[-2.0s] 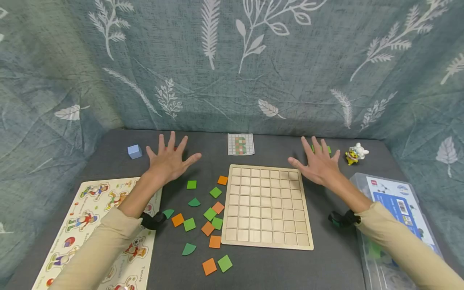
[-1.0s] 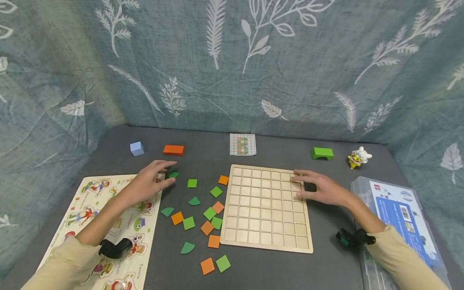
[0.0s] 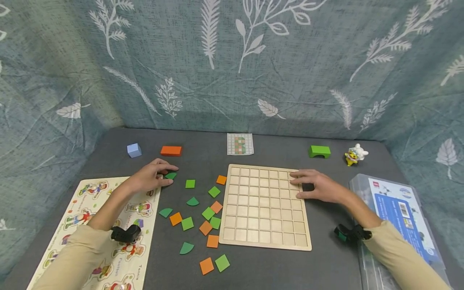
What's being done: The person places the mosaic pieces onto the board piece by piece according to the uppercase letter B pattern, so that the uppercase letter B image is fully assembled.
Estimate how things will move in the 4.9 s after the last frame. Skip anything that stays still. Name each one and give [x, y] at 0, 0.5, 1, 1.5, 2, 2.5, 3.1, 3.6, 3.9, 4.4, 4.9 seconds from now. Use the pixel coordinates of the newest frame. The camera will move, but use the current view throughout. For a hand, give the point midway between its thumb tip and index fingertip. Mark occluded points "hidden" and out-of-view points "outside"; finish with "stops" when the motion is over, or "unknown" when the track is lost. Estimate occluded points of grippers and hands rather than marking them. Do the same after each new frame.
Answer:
dark green quarter-circle tile: [171, 176] [172, 174] [204, 175] [244, 175] [270, 177] [276, 182] stops
left hand: [169, 175] [171, 175] [199, 176] [239, 177] [265, 180] [268, 185] [266, 186] [253, 182] [208, 176] [213, 178] [215, 179]

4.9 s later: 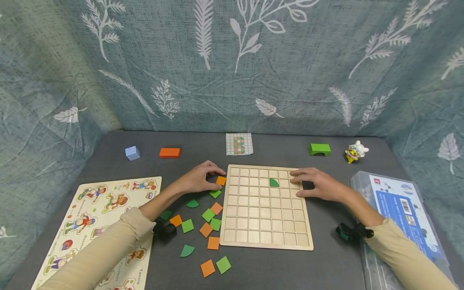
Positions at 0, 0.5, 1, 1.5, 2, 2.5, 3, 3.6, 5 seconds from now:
orange square tile: [221, 180] [231, 174] [256, 181] stops
light green square tile: [190, 185] [190, 185] [190, 185] [190, 185] [190, 185] [190, 185] [190, 185] [190, 185] [264, 180]
left hand: [215, 180] [225, 177] [248, 181] [246, 181] [213, 174] [185, 182] [186, 185] [187, 185] [258, 182]

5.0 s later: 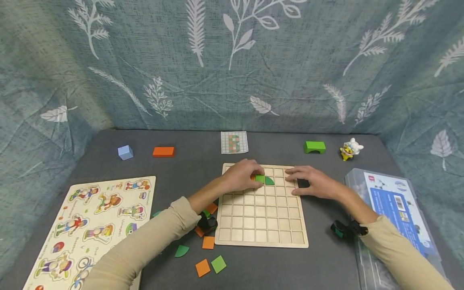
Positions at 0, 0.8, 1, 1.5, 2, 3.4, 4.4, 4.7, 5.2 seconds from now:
salmon orange square tile: [212, 208] [212, 208] [212, 208] [212, 208] [210, 207] [271, 190] stops
left hand: [253, 181] [203, 182] [199, 195] [208, 207] [206, 209] [264, 193] [242, 189] [201, 186] [200, 189]

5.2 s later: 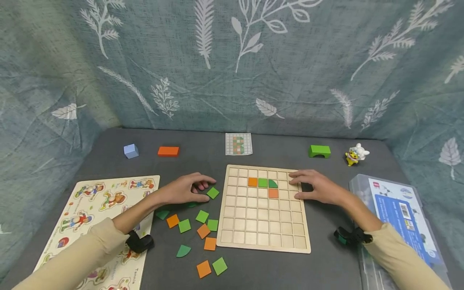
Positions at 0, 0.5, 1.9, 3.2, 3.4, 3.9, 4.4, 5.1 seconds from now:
light green square tile: [212, 193] [213, 193] [254, 191] stops
left hand: [203, 190] [207, 193] [247, 192] [188, 201] [176, 213] [170, 219] [171, 219] [170, 215]

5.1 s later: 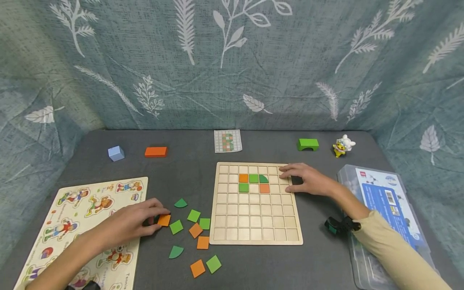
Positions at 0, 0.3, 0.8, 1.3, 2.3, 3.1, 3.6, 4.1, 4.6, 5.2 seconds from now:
orange square tile: [164, 220] [180, 197] [235, 197] [245, 198] stops
light green square tile: [176, 227] [176, 227] [176, 227] [176, 227] [176, 227] [176, 227] [177, 228] [178, 223] [226, 203] [254, 197]
left hand: [160, 217] [175, 200] [227, 198] [234, 202] [171, 199] [173, 225] [173, 230] [177, 224] [222, 204] [249, 200]

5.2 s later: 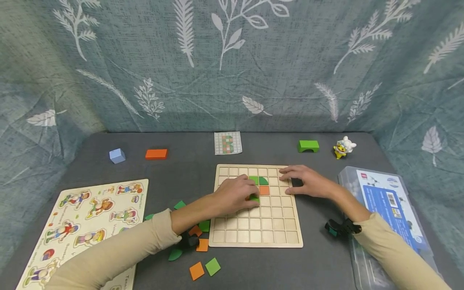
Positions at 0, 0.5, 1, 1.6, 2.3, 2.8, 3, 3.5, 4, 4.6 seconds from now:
dark green quarter-circle tile: [149, 217] [149, 217] [149, 217] [149, 217] [149, 217] [152, 217] [152, 217] [175, 200] [240, 185] [252, 185]
left hand: [249, 201] [248, 203] [231, 198] [155, 208] [148, 215] [148, 218] [149, 218] [171, 200] [230, 186] [245, 186]

